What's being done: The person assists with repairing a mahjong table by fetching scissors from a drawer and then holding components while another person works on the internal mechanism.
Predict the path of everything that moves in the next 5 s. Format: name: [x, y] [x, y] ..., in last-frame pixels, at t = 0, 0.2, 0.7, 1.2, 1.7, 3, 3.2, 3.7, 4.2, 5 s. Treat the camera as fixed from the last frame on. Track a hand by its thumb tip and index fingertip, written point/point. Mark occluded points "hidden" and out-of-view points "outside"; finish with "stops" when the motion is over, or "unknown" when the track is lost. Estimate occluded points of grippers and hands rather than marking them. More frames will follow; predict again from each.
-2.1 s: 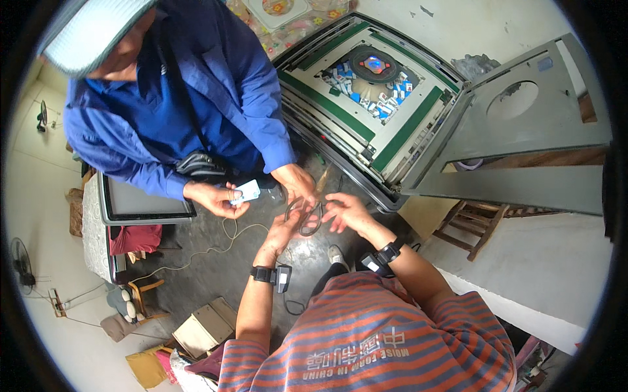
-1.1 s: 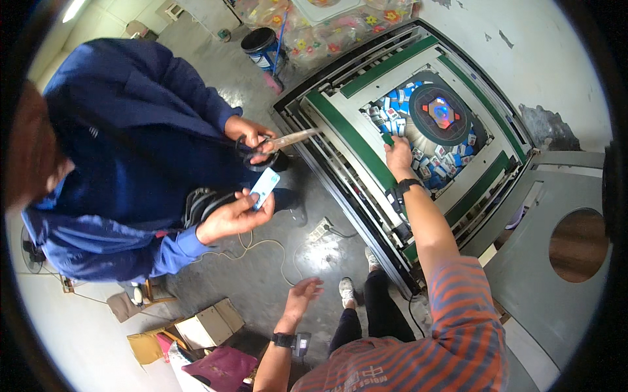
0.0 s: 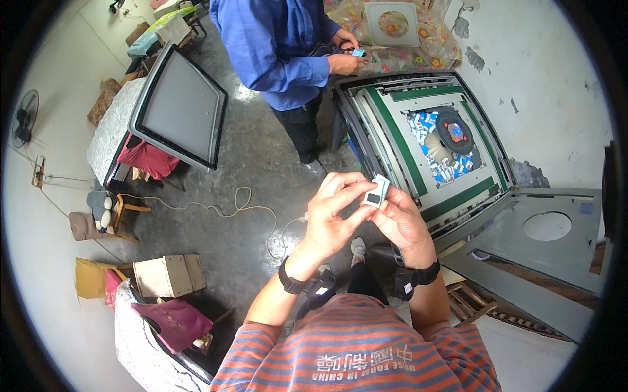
green felt patch with white backing: [377, 191] [370, 194] [363, 187] [363, 188] [357, 198] [379, 193] [381, 188] [377, 190] [375, 185] [380, 223]
green felt patch: [383, 168] [353, 195] [338, 180] [361, 185] hidden hidden hidden hidden hidden hidden
left hand: [370, 208]/[372, 185] [354, 200]/[356, 185] [340, 182]/[344, 174] [350, 201]/[352, 186] [348, 214]/[348, 200] [370, 200]/[366, 191] [373, 195]/[369, 185] [368, 193]/[367, 185] [366, 188]/[366, 182] [360, 191]/[363, 189]
right hand: [386, 202]/[371, 188] [376, 204]/[361, 194] [372, 195]/[354, 187] [365, 196]/[355, 191] [356, 201]/[348, 203] [378, 197]/[377, 193] [381, 193]/[380, 188] [378, 195]/[377, 188] [378, 189]/[376, 184] [388, 224]/[383, 224]

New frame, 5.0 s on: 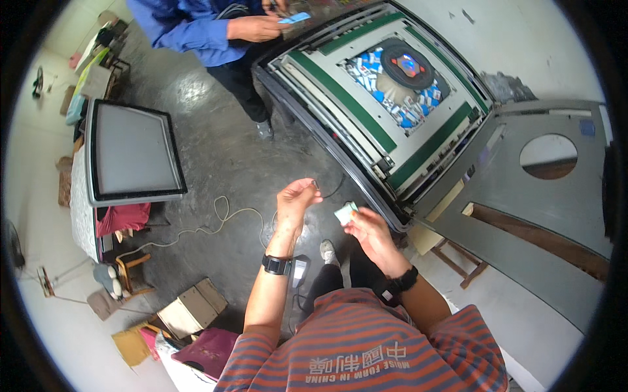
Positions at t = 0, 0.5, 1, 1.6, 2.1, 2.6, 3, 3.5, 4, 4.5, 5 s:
green felt patch with white backing: [345, 214] [383, 238] [392, 246] [393, 246] [394, 247] [396, 238] [398, 230] [400, 221] [378, 187] [357, 190] [352, 174]
green felt patch: hidden hidden hidden hidden hidden hidden hidden hidden hidden [353, 198] [313, 181]
left hand: [313, 184]/[315, 180] [377, 170]/[376, 168] [375, 169]/[372, 164] [376, 172]/[374, 172] [377, 173]/[377, 172] [383, 171]/[381, 174] [370, 168]/[369, 169] [371, 157]/[372, 155] [375, 199]/[373, 178] [348, 200]/[350, 189] [315, 186]/[323, 179]
right hand: [357, 212]/[351, 211] [390, 238]/[384, 240] [397, 245]/[392, 246] [399, 245]/[395, 245] [401, 245]/[398, 248] [400, 240]/[396, 246] [401, 237]/[399, 238] [406, 222]/[402, 221] [386, 188]/[383, 187] [359, 194]/[356, 193] [354, 176]/[352, 177]

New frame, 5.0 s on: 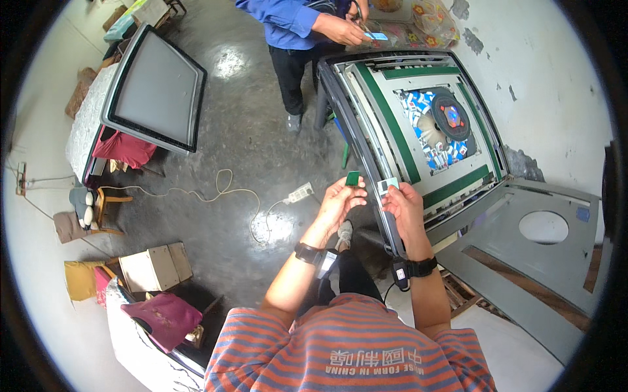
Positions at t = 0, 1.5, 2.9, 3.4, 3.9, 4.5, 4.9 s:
green felt patch with white backing: [390, 184] [384, 164] [384, 113] [385, 91] [374, 76] hidden hidden
green felt patch: [352, 178] [367, 155] [342, 93] [354, 75] [356, 69] [346, 88] [343, 98]
left hand: [353, 183]/[361, 180] [375, 162]/[373, 159] [349, 96]/[348, 97] [361, 80]/[360, 79] [365, 74]/[362, 72] [355, 91]/[352, 90] [351, 101]/[349, 101]
right hand: [391, 187]/[388, 187] [381, 166]/[381, 165] [386, 115]/[384, 110] [388, 91]/[382, 88] [375, 75]/[373, 77] [378, 71]/[379, 71] [374, 81]/[374, 82]

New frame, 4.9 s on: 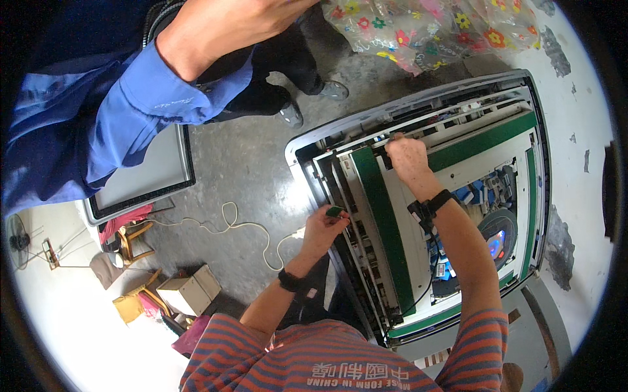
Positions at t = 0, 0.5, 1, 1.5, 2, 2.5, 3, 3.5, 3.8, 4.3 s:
green felt patch with white backing: hidden hidden hidden hidden hidden hidden hidden [427, 196] [425, 215] [426, 239]
green felt patch: [335, 212] [333, 212] [342, 214] [380, 193] [389, 186] [401, 178] [378, 171] [381, 180] [375, 168] [401, 209]
left hand: [346, 220]/[343, 215] [344, 220]/[342, 216] [352, 222]/[350, 216] [375, 196]/[372, 188] [476, 76]/[495, 76] [415, 159]/[427, 151] [373, 177]/[369, 164] [380, 184]/[368, 170] [374, 177]/[376, 161] [396, 208]/[404, 216]
right hand: [395, 151]/[395, 150] [395, 151]/[395, 151] [395, 153]/[397, 153] [390, 152]/[399, 148] [399, 147]/[399, 147] [413, 155]/[413, 152] [419, 159]/[414, 149] [427, 197]/[424, 191] [419, 215]/[419, 209] [429, 244]/[435, 229]

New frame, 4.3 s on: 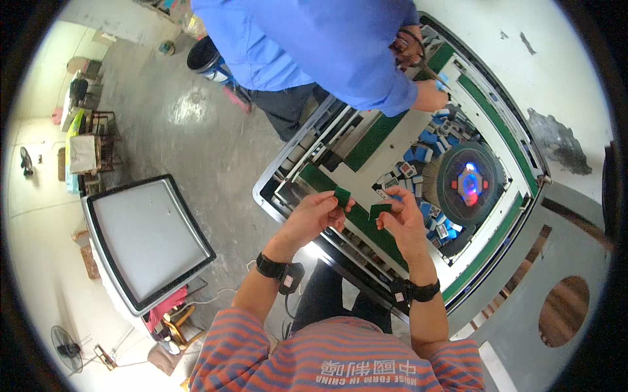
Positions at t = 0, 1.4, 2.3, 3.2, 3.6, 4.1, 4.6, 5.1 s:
green felt patch with white backing: [380, 210] [347, 383] outside [359, 390] [358, 388] [358, 382] [353, 385] [351, 385]
green felt patch: [341, 197] outside outside [357, 391] [356, 388] [357, 383] [352, 385] [350, 385]
left hand: [335, 198]/[349, 201] outside outside [358, 389]/[356, 388] [357, 388]/[355, 387] [356, 385]/[353, 383] [349, 391]/[347, 388] [349, 389]/[345, 387]
right hand: [385, 213]/[383, 197] [355, 384]/[366, 382] outside outside/[363, 391] [363, 390]/[363, 387] [362, 384]/[360, 382] [356, 384]/[357, 381] [355, 385]/[355, 383]

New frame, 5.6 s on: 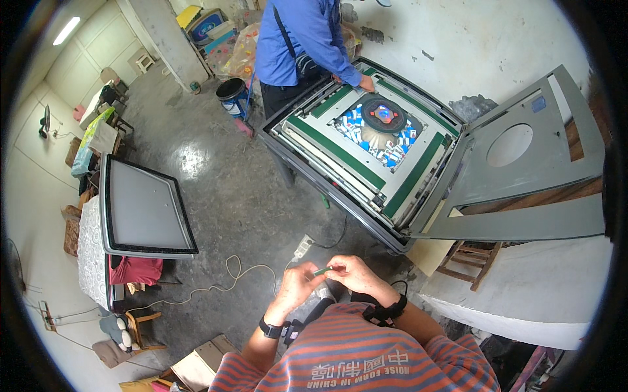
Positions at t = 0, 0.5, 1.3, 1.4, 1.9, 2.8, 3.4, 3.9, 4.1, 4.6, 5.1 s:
green felt patch with white backing: [322, 270] [328, 270] [321, 269] [320, 270] [323, 269] [330, 267] [328, 262] [317, 264] [325, 260] [312, 247] [312, 251]
green felt patch: [321, 271] [327, 271] [320, 270] [319, 271] [322, 270] [330, 267] [327, 263] [326, 259] [325, 261] [312, 247] [312, 251]
left hand: [323, 275]/[315, 275] [326, 276]/[324, 271] [321, 275]/[317, 272] [322, 275]/[317, 273] [321, 275]/[316, 273] [329, 272]/[322, 273] [320, 265]/[323, 266] [305, 258]/[318, 265] [299, 257]/[315, 263] [307, 249]/[308, 252] [308, 249]/[310, 252]
right hand: [328, 273]/[329, 270] [334, 272]/[332, 270] [325, 271]/[327, 270] [325, 271]/[324, 270] [328, 272]/[325, 268] [336, 270]/[335, 266] [332, 266]/[326, 255] [330, 262]/[326, 256] [328, 263]/[325, 256] [323, 240]/[315, 241] [314, 250]/[313, 251]

